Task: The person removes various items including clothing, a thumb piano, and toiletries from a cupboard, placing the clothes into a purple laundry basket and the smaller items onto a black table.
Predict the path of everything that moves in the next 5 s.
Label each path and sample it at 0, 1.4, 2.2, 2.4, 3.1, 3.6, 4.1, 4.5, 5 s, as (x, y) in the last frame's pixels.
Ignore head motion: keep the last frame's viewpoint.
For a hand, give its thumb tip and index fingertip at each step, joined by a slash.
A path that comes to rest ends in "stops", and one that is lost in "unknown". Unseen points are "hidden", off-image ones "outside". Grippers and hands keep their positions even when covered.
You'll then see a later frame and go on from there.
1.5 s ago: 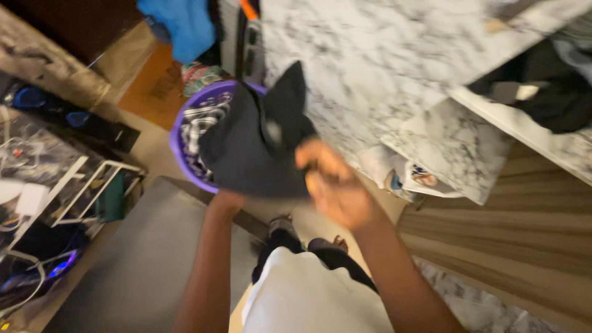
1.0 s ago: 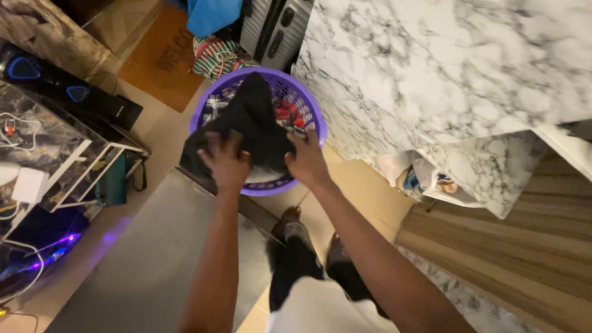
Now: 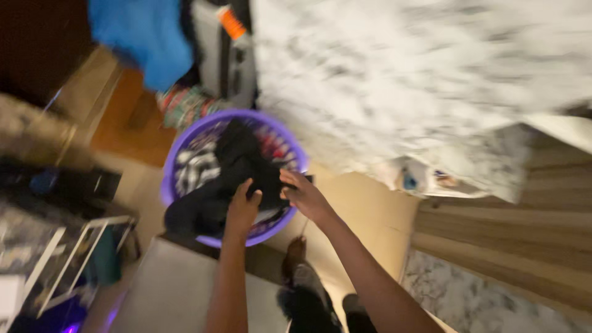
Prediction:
bundle of khaki and denim clothes: hidden outside outside outside outside outside outside (478, 170) (223, 171)
left hand: (259, 193)/(249, 180) outside outside outside outside outside outside (483, 281)/(448, 233) (238, 221)/(204, 206)
right hand: (284, 190)/(284, 172) outside outside outside outside outside outside (574, 239)/(565, 190) (280, 186)/(266, 175)

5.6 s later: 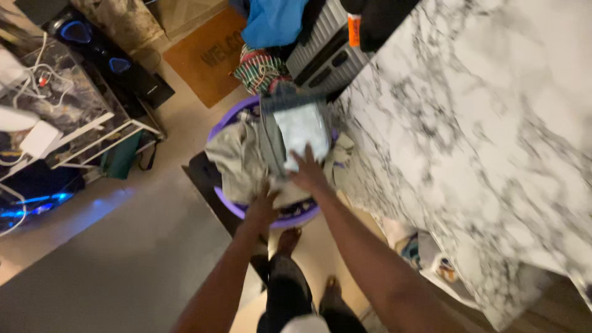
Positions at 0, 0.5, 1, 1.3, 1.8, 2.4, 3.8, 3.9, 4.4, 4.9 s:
bundle of khaki and denim clothes: (273, 148) (269, 159) (270, 168) stops
faded blue jeans: outside outside outside outside outside outside outside outside (364, 260) (226, 161)
folded pale blue jeans: hidden hidden hidden hidden hidden outside outside outside (547, 278) (469, 261)
left hand: (277, 212)/(279, 190) (282, 205)/(281, 200) (500, 314)/(507, 290) outside outside outside (539, 330)/(548, 320) (514, 320)/(530, 313) (357, 268)/(369, 250) (210, 180)/(204, 166)
right hand: (289, 173)/(292, 151) (298, 161)/(298, 149) (527, 289)/(527, 263) outside outside outside outside outside outside outside/(455, 302)

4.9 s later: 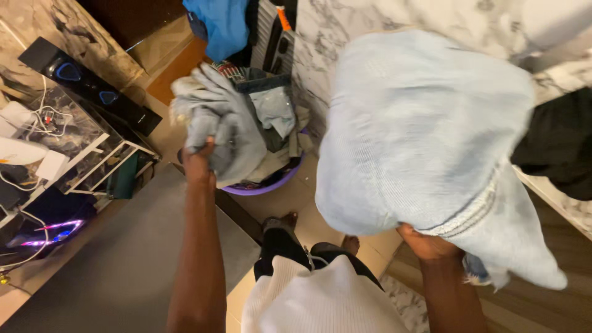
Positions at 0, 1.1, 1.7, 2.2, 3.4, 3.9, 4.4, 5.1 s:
faded blue jeans: (220, 125) (235, 105) (236, 103) (227, 108) (227, 108) (227, 108) (227, 108) hidden
folded pale blue jeans: (426, 148) (284, 134) (281, 130) (267, 160) stops
bundle of black and star-print clothes: (560, 139) (560, 139) (560, 139) (560, 139) (533, 92) (526, 140) (432, 198) (252, 122)
left hand: (209, 138)/(203, 130) (259, 156)/(255, 130) (256, 128)/(247, 119) (444, 150)/(445, 138) (551, 125)/(515, 123) (508, 136)/(533, 137) (412, 188)/(425, 177) (215, 138)/(214, 133)
right hand: (434, 208)/(426, 190) (277, 139)/(289, 117) (287, 121)/(296, 106) (482, 156)/(484, 139) outside (575, 199)/(583, 178) (521, 237)/(519, 217) (308, 119)/(301, 114)

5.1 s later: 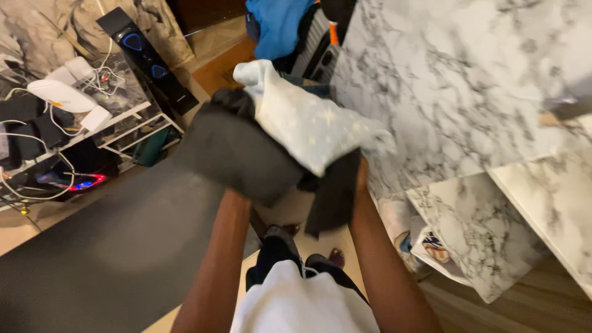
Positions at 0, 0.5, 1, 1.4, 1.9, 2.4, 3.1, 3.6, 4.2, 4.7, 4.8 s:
bundle of black and star-print clothes: (282, 143) (278, 118) (270, 122) (267, 128) stops
left hand: (244, 151)/(244, 145) (277, 139)/(267, 128) (270, 158)/(269, 140) (267, 122)/(254, 113) (520, 264)/(532, 250) outside outside outside outside outside outside
right hand: (339, 154)/(333, 148) (304, 135)/(322, 127) (276, 130)/(289, 114) (330, 139)/(341, 131) (578, 313)/outside outside outside outside outside outside outside

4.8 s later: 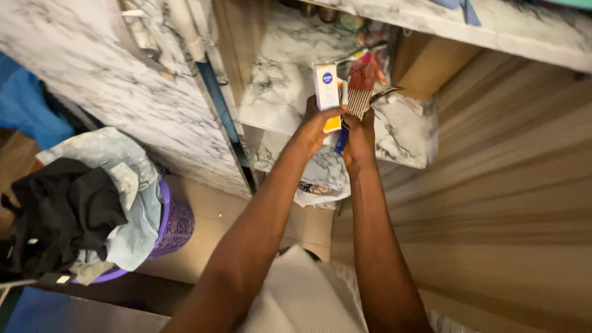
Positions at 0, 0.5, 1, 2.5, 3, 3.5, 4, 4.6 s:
bunch of sunscreen box, comb-like thumb piano and accessories: (342, 97) (304, 99) (168, 166) outside outside stops
tiny trinket: hidden hidden hidden (294, 241) (294, 241) (294, 241) (292, 238) (187, 290)
left hand: (344, 109)/(334, 95) (304, 107)/(292, 92) (170, 182)/(153, 155) outside outside (241, 262)/(236, 251) (241, 250)/(238, 241) (186, 288)/(189, 278)
right hand: (346, 116)/(354, 99) (318, 122)/(327, 97) (203, 185)/(208, 149) outside (156, 321)/(162, 295) (286, 231)/(285, 235) (293, 247)/(294, 246) (196, 288)/(193, 286)

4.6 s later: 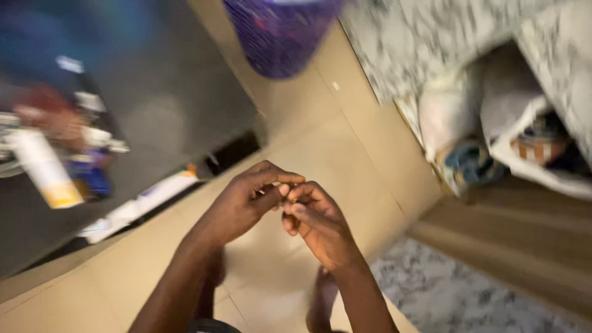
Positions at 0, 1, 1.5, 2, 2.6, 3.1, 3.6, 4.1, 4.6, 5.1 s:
left hand: (285, 191)/(297, 179) outside unknown
right hand: (298, 206)/(295, 197) (60, 103)/(65, 86) unknown

